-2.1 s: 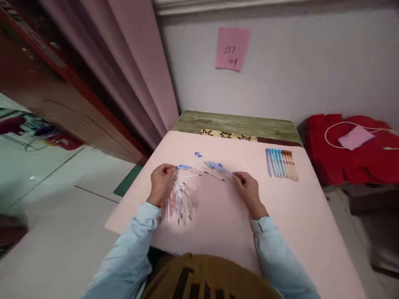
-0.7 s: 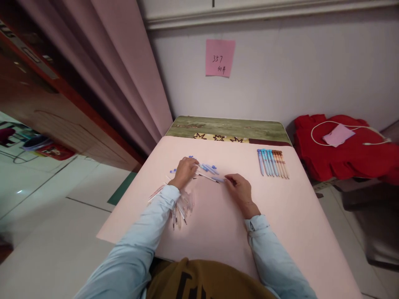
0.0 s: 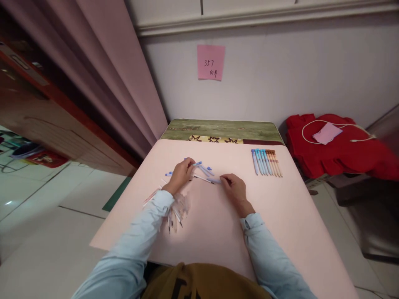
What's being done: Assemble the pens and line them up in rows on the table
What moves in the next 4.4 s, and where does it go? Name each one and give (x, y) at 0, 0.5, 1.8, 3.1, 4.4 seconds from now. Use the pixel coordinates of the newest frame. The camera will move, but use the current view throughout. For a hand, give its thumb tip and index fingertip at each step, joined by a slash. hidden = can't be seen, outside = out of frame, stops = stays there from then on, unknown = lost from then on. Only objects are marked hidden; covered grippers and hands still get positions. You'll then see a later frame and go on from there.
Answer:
pale blue pen barrel: (216, 180) (222, 179) (222, 181) (228, 175) (226, 174)
blue pen top with clip: (198, 164) (208, 173) (208, 176) (217, 177) (227, 185)
left hand: (196, 168)/(197, 167) (212, 175)/(211, 174) (212, 177)/(214, 180) (223, 184)/(220, 182) (228, 193)/(227, 189)
right hand: (223, 179)/(221, 178) (226, 175)/(224, 175) (220, 185)/(220, 182) (231, 174)/(232, 171) (225, 176)/(227, 171)

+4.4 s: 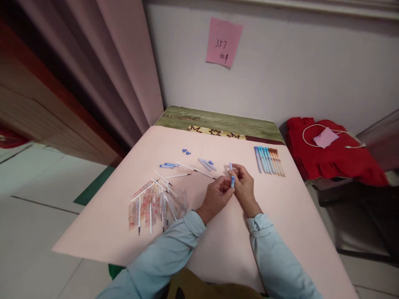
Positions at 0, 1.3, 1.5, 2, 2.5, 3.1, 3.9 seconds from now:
pale blue pen barrel: (231, 169) (224, 175) (226, 180) (229, 184) (231, 185) (233, 186) hidden
blue pen top with clip: (233, 181) (217, 170) (222, 172) (225, 178) (226, 179) (227, 180) hidden
left hand: (236, 190)/(234, 186) (221, 175)/(214, 161) (225, 179)/(221, 165) (230, 182)/(227, 174) (226, 187)/(228, 177) (232, 184)/(232, 176) (225, 179)/(228, 178)
right hand: (230, 172)/(231, 166) (227, 173)/(225, 171) (228, 174)/(226, 172) (241, 167)/(240, 163) (190, 169)/(186, 170) (172, 181)/(170, 182) (202, 165)/(201, 165)

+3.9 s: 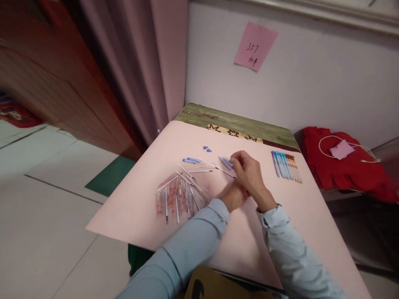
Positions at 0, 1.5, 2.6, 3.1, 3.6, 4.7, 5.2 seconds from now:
left hand: (254, 176)/(253, 176) (248, 171)/(246, 172) (247, 171)/(248, 172) (247, 170)/(248, 173) (247, 171)/(248, 172) (246, 171)/(247, 172) (259, 183)/(255, 183)
right hand: (233, 160)/(231, 160) (259, 174)/(257, 174) (255, 174)/(254, 172) (255, 175)/(253, 173) (254, 175)/(253, 173) (261, 169)/(257, 166) (219, 162)/(217, 163)

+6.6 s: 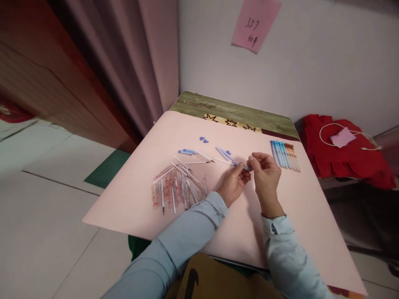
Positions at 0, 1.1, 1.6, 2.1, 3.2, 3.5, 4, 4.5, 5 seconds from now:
pale blue pen barrel: hidden hidden (245, 168) (248, 168) (260, 163) (261, 162) (259, 160) (255, 164) (253, 164)
blue pen top with clip: (246, 168) (241, 165) (238, 164) (236, 160) (233, 157) stops
left hand: (245, 163)/(245, 167) (239, 159)/(240, 163) (242, 160)/(242, 165) (231, 157)/(235, 158) (229, 157)/(234, 155) (231, 158)/(235, 155) (232, 159)/(237, 154) (232, 157)/(235, 155) (235, 158)/(235, 154)
right hand: (251, 158)/(253, 155) (248, 168)/(246, 169) (245, 168)/(249, 169) (254, 170)/(255, 169) (263, 166)/(262, 164) (263, 165)/(263, 163) (267, 164)/(262, 165) (258, 166)/(256, 165) (255, 167)/(255, 164)

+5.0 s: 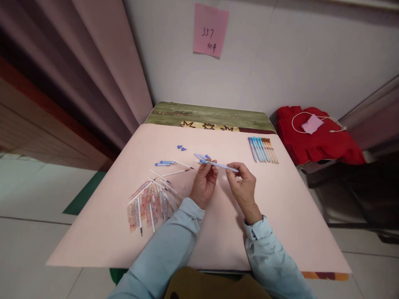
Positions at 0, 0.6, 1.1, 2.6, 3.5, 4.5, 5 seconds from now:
pale blue pen barrel: (227, 168) (224, 168) (229, 173) hidden (221, 176) (225, 172) (233, 166)
blue pen top with clip: (209, 163) (210, 164) (216, 167) (210, 163) (205, 162) (206, 161) (209, 163)
white ink refill: (199, 163) (199, 163) (199, 163) (216, 161) (214, 162) (214, 160) (228, 158)
left hand: (210, 164)/(209, 160) (209, 162)/(209, 161) (220, 169)/(220, 167) (215, 166)/(216, 163) (208, 164)/(210, 160) stops
right hand: (229, 170)/(229, 167) (226, 171)/(228, 168) (229, 172)/(231, 175) (227, 174)/(226, 175) (223, 177)/(221, 181) (227, 177)/(223, 175) (233, 168)/(229, 163)

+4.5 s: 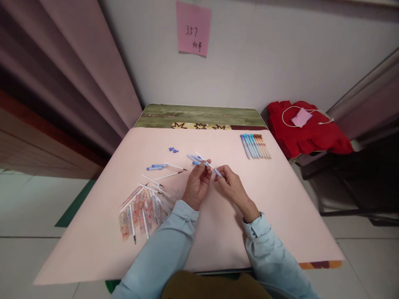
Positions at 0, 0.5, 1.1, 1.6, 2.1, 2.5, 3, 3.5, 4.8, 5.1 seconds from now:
pale blue pen barrel: (217, 172) (225, 165) (225, 171) (223, 170) (216, 170) (215, 170) (215, 171) (214, 171) (213, 171) (217, 174)
white ink refill: (205, 161) (219, 158) (211, 167) (212, 166) hidden hidden hidden hidden hidden hidden
right hand: (219, 177)/(216, 175) (224, 168)/(221, 162) (222, 172)/(221, 170) (223, 173)/(224, 171) (220, 170)/(220, 174) (222, 171)/(222, 179) (221, 170)/(222, 178) (220, 171)/(221, 181) (218, 172)/(218, 181) (215, 176)/(220, 179)

